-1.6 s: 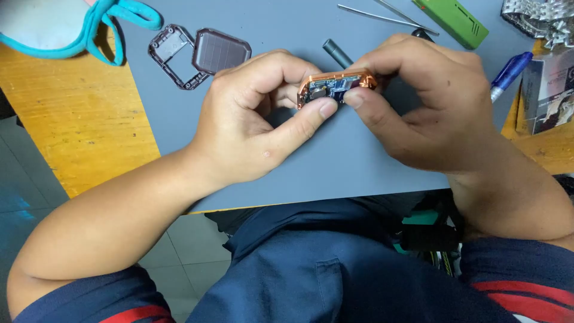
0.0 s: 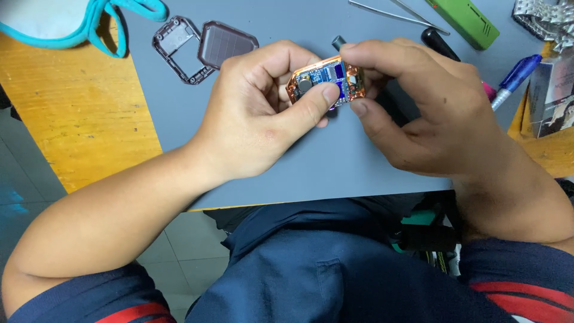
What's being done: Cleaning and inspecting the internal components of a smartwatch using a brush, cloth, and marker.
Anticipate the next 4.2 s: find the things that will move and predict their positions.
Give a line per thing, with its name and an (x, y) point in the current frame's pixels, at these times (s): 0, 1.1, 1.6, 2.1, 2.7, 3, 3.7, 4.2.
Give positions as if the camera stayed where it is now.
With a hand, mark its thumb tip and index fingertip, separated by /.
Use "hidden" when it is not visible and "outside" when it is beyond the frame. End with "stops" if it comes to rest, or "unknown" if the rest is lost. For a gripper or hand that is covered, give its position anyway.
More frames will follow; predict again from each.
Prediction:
copper-edged smartwatch circuit board: (326, 83) (330, 80) (336, 83) (337, 82) (340, 88) (337, 91) (339, 97) (335, 91)
blue and silver marker: (507, 88) (507, 88) (507, 88) (507, 88) (507, 88) (507, 88) (507, 88) (535, 78)
left hand: (334, 91)/(326, 87) (325, 108)/(317, 92) (334, 115)/(319, 102) (333, 114)/(318, 99) (336, 120)/(319, 108) (334, 123)/(320, 109) (334, 115)/(342, 89) (331, 108)/(337, 96)

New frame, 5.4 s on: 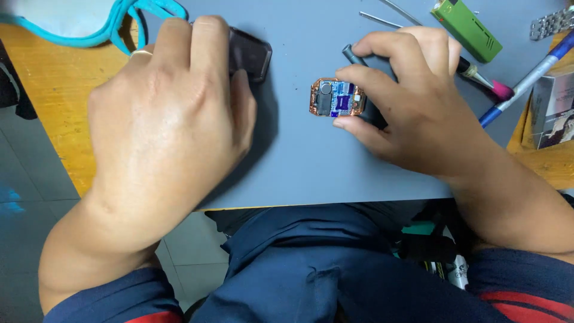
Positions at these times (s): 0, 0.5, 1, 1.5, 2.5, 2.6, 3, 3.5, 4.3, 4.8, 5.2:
dark purple open watch case frame: hidden hidden (199, 39) (197, 64) (364, 4) (363, 12) (340, 40) (317, 42) (357, 8) (354, 12) (362, 18)
pink-bristled brush with black handle: (474, 73) (474, 73) (474, 73) (474, 73) (474, 73) (470, 70) (467, 76) outside (454, 50) (486, 51) (455, 50)
left hand: (234, 71)/(206, 61) (255, 103)/(198, 18) (208, 91)/(175, 71) (203, 90)/(196, 95) (357, 12)/outside (348, 20)/outside (339, 34)/(360, 27) (294, 23)/(318, 49) (336, 34)/outside (336, 45)/outside (335, 46)/outside
right hand: (334, 116)/(342, 78) (337, 118)/(346, 67) (386, 77)/(402, 34) (557, 26)/(568, 28) (489, 102)/(501, 65) (472, 108)/(491, 76) (489, 113)/(479, 75) (492, 60)/(556, 32) (412, 47)/(443, 26) (439, 51)/(487, 25) (414, 53)/(454, 25)

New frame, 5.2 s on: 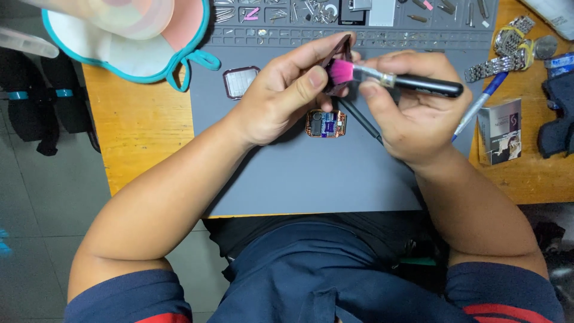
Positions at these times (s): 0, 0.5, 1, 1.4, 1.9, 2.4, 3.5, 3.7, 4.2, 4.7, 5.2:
dark purple open watch case frame: (337, 63) (343, 63) (340, 60) (352, 72) (349, 68) (350, 69) (341, 72) (338, 64) (340, 70) (339, 67) (344, 74)
pink-bristled brush with black handle: (393, 81) (412, 86) (421, 65) (426, 81) (424, 78) (403, 83) (407, 77) (404, 88) (440, 78) (422, 68) (398, 90)
left hand: (322, 76)/(347, 37) (330, 83)/(346, 31) (333, 86)/(342, 30) (348, 104)/(351, 41) (348, 97)/(347, 38) (350, 100)/(349, 40) (331, 84)/(344, 35) (334, 85)/(337, 34) (347, 98)/(338, 34) (340, 92)/(339, 26) (355, 100)/(334, 31)
right hand: (369, 82)/(388, 66) (383, 89)/(401, 73) (400, 60)/(413, 50) (394, 79)/(413, 68) (396, 80)/(407, 68) (376, 83)/(384, 76) (381, 76)/(389, 66) (372, 89)/(382, 78) (411, 75)/(428, 64) (400, 61)/(412, 52) (372, 85)/(380, 78)

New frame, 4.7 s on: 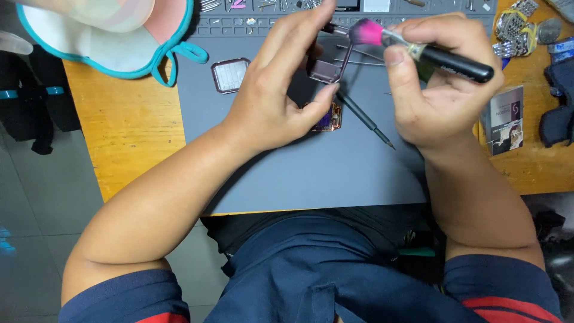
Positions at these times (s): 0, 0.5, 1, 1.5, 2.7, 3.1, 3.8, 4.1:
dark purple open watch case frame: (330, 54) (336, 61) (334, 70) (336, 76) (298, 32) (302, 42) (243, 35) (294, 72)
pink-bristled brush with black handle: (420, 52) (394, 77) (411, 72) (437, 40) (410, 87) (419, 98) stops
left hand: (333, 81)/(329, 8) (349, 89)/(323, 12) (345, 101)/(328, 26) (345, 104)/(334, 35) (262, 18)/(292, 45) (270, 22)/(308, 55) (201, 33)/(230, 19) (267, 59)/(307, 50)
right hand: (396, 45)/(409, 34) (366, 73)/(374, 64) (387, 76)/(399, 59) (414, 34)/(425, 23) (405, 118)/(399, 98) (466, 68)/(466, 50) (468, 85)/(473, 63) (420, 90)/(421, 76)

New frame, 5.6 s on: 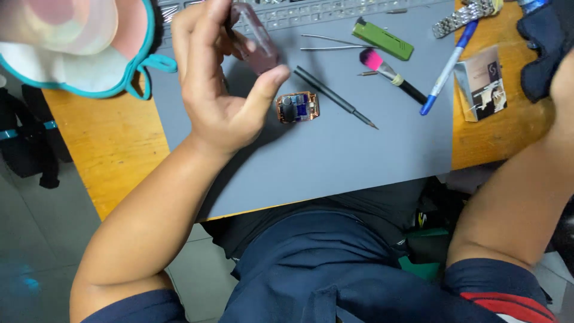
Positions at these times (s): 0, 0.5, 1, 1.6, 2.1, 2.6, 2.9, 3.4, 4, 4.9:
dark purple open watch case frame: (254, 38) (356, 179) (314, 112) (331, 76) (312, 73) (295, 67) (295, 68) (320, 65) (314, 77) (310, 80)
dark blue cleaning cloth: (541, 54) (541, 54) (410, 72) (348, 75) (331, 72) (314, 72) (311, 77) (333, 76) (338, 86) (321, 89)
left hand: (279, 69)/outside (353, 182)/(370, 154) (332, 132)/(313, 85) (287, 100)/(302, 32) (307, 96)/(304, 49) (293, 86)/(285, 93) (291, 88)/(284, 92) (296, 102)/(289, 107) (292, 92)/(287, 103) (285, 84)/(275, 79)

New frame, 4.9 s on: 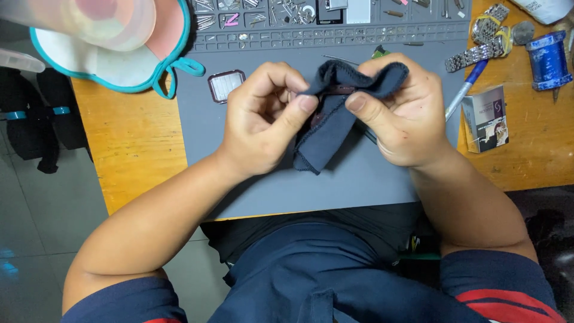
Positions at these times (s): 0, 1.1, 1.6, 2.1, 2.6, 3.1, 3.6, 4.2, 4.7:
dark purple open watch case frame: (332, 97) (319, 118) (330, 123) (342, 121) (360, 85) (326, 87) (335, 125) (346, 137) (327, 92)
dark blue cleaning cloth: (339, 106) (336, 108) (331, 113) (326, 106) (332, 104) (334, 104) (328, 136) (334, 135) (333, 121)
left hand: (310, 99)/(302, 93) (309, 100)/(302, 106) (314, 102)/(313, 108) (275, 79)/(295, 101) (303, 87)/(315, 36) (299, 82)/(301, 96) (321, 110)/(314, 129) (324, 117)/(323, 128) (319, 109)/(318, 104)
right hand: (350, 96)/(359, 80) (347, 95)/(360, 91) (345, 102)/(351, 88) (346, 94)/(360, 90) (366, 68)/(377, 70) (349, 111)/(351, 69) (342, 115)/(339, 99) (335, 105)/(346, 104) (336, 107)/(340, 88)

